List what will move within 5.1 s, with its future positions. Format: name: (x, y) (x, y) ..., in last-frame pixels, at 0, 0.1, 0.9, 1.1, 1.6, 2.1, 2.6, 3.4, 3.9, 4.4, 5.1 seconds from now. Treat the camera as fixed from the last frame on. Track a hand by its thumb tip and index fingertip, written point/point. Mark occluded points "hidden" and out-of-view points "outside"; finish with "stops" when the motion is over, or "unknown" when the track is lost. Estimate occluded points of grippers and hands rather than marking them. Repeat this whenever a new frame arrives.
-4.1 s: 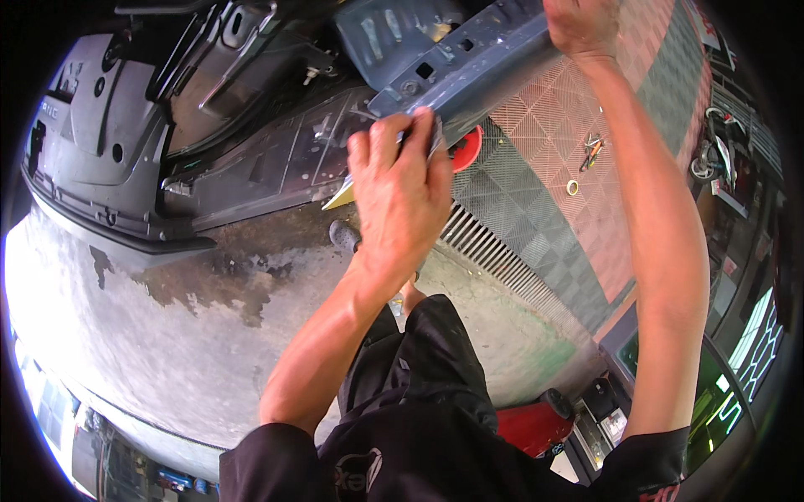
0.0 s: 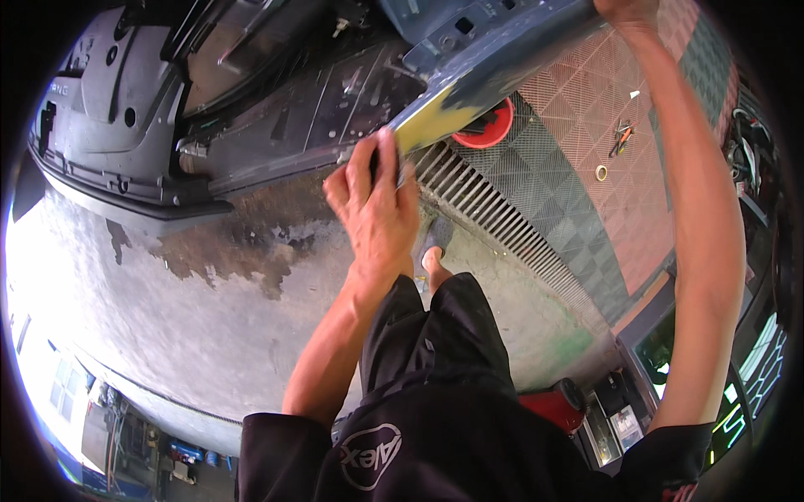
small sanding block wrapped in sandpaper: (396, 166) (365, 185) (430, 124) (504, 66) (469, 63) (354, 154) (357, 144) (364, 138) (402, 109) (449, 79) (343, 207)
left hand: (393, 170)/(373, 138) (386, 181)/(363, 150) (449, 127)/(431, 83) (496, 92)/(478, 45) (464, 94)/(433, 57) (382, 140)/(346, 133) (382, 143)/(345, 139) (408, 124)/(368, 112) (438, 109)/(398, 86) (450, 101)/(410, 75) (362, 192)/(333, 183)

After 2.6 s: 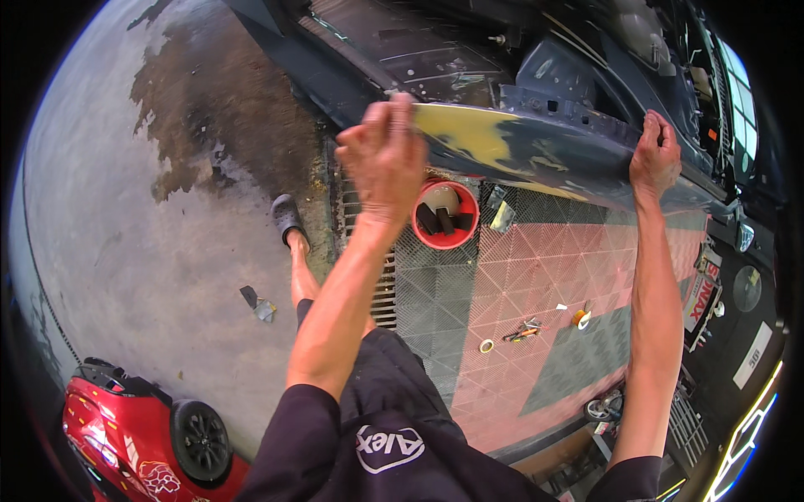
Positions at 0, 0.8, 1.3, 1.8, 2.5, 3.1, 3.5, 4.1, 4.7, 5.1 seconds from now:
small sanding block wrapped in sandpaper: (400, 113) (410, 114) (457, 123) (505, 135) (340, 134) (392, 122) (409, 118) (375, 126) hidden hidden
left hand: (412, 132)/(400, 100) (440, 142)/(440, 99) (471, 152)/(478, 104) (484, 154)/(492, 106) (363, 142)/(360, 110) (400, 135)/(412, 111) (412, 127)/(426, 105) (384, 138)/(392, 113) (481, 150)/(490, 115) (461, 144)/(473, 109)

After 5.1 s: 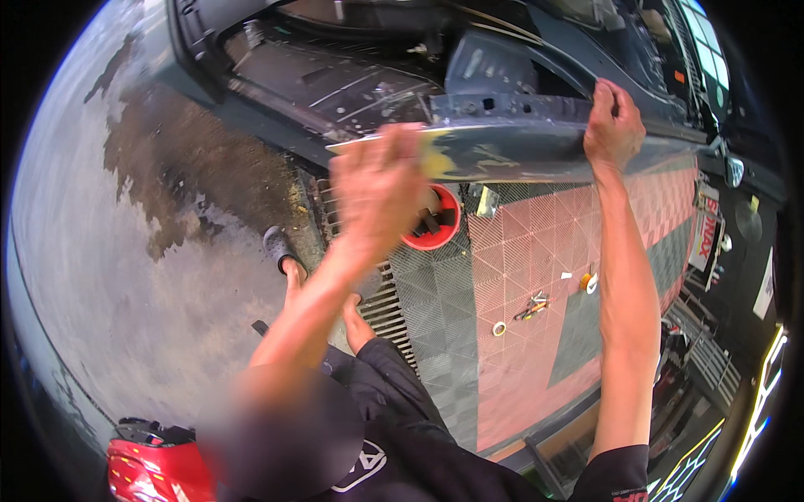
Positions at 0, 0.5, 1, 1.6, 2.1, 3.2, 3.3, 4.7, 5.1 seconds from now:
small sanding block wrapped in sandpaper: hidden hidden (340, 146) hidden hidden (316, 181) (287, 213) (261, 298) (334, 276)
left hand: (410, 163)/(413, 126) (347, 172)/(329, 145) (365, 150)/(335, 136) (373, 153)/(348, 144) (420, 167)/(414, 124) (321, 196)/(311, 160) (299, 225)/(287, 196) (264, 296)/(276, 297) (335, 278)/(349, 277)
right hand: (602, 83)/(600, 81) (607, 83)/(603, 79) (612, 82)/(607, 77) (612, 79)/(606, 75) (605, 78)/(603, 74) (601, 91)/(601, 84) (603, 89)/(601, 85) (366, 147)/(361, 135) (370, 144)/(369, 123)

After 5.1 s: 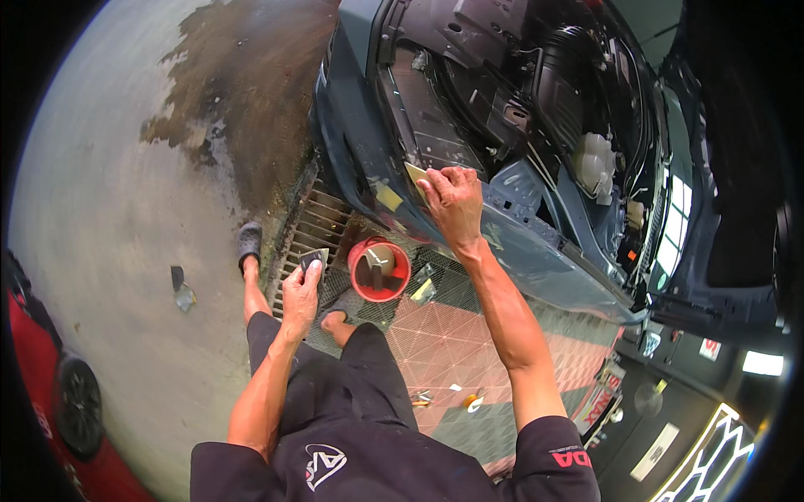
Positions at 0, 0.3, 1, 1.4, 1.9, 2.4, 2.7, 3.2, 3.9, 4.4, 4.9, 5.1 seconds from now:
small sanding block wrapped in sandpaper: (313, 261) (351, 296) (386, 290) (424, 282) (466, 249) (441, 183) (445, 194) (423, 186) (420, 178) (448, 194) (533, 238) (569, 257)
left hand: (315, 262)/(323, 270) (354, 297)/(360, 291) (393, 307)/(398, 291) (412, 284)/(403, 282) (448, 288)/(452, 266) (246, 371)/(245, 372) (239, 403)/(238, 407) (239, 369)/(239, 370) (265, 373)/(265, 373) (256, 358)/(256, 359) (398, 209)/(400, 181) (423, 202)/(416, 169)
right hand: (420, 185)/(430, 172) (434, 191)/(439, 175) (411, 254)/(416, 213) (439, 276)/(428, 261) (449, 258)/(447, 236) (439, 189)/(436, 173) (444, 199)/(438, 184) (420, 194)/(416, 174) (423, 184)/(412, 169) (448, 200)/(439, 185) (534, 241)/(529, 225) (553, 250)/(558, 240)

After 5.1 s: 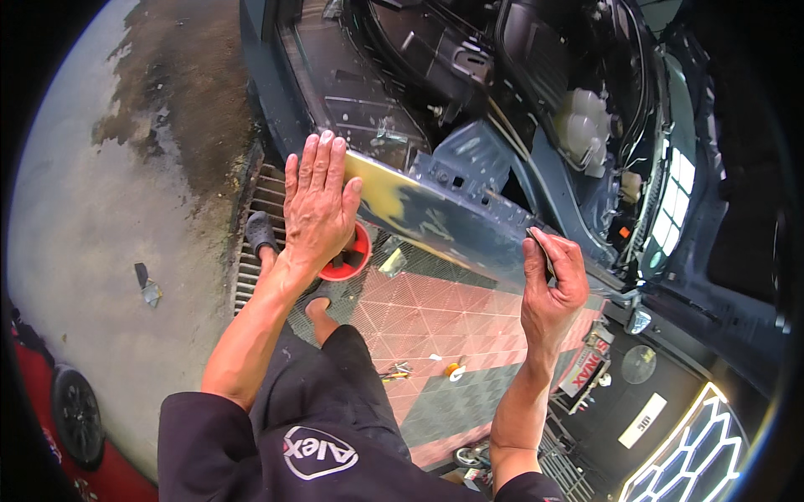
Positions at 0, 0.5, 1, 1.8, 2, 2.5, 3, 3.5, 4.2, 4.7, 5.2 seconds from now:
small sanding block wrapped in sandpaper: (544, 255) (526, 293) (383, 263) (390, 169) (410, 180) (332, 146) (333, 143) (389, 242) (336, 321) (296, 319) (314, 308)
left hand: (351, 180)/(339, 140) (420, 209)/(426, 171) (387, 271)/(388, 220) (402, 203)/(402, 166) (419, 209)/(418, 177) (358, 168)/(354, 140) (360, 162)/(347, 132) (396, 263)/(392, 234) (340, 330)/(338, 311) (300, 327)/(299, 308) (316, 318)/(313, 298)
right hand: (523, 243)/(530, 229) (516, 286)/(519, 273) (400, 275)/(384, 249) (527, 194)/(533, 184) (526, 193)/(531, 184) (530, 195)/(532, 185) (538, 198)/(536, 187) (489, 219)/(501, 186) (380, 213)/(372, 173) (357, 197)/(349, 146) (379, 206)/(372, 155)

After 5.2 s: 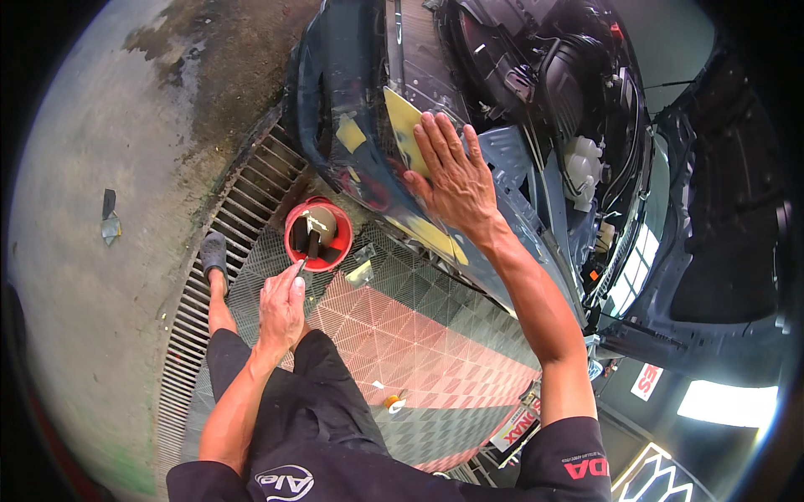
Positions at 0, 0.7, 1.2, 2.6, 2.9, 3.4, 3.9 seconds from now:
small sanding block wrapped in sandpaper: (297, 272) (337, 255) (356, 268) (340, 313) (340, 300) (356, 295) hidden
long black sanding block: (298, 233) (298, 233) (298, 233) (289, 226) (336, 271) (347, 290) (312, 270)
left hand: (297, 282)/(297, 262) (344, 264)/(339, 243) (355, 282)/(351, 267) (308, 240)/(294, 222) (312, 297)/(318, 270) (321, 323)/(325, 284) (317, 289)/(304, 277)
right hand: (407, 175)/(418, 126) (406, 173)/(415, 122) (431, 272)/(442, 237) (352, 310)/(345, 308) (357, 295)/(348, 292) (370, 274)/(352, 276) (351, 249)/(341, 248)

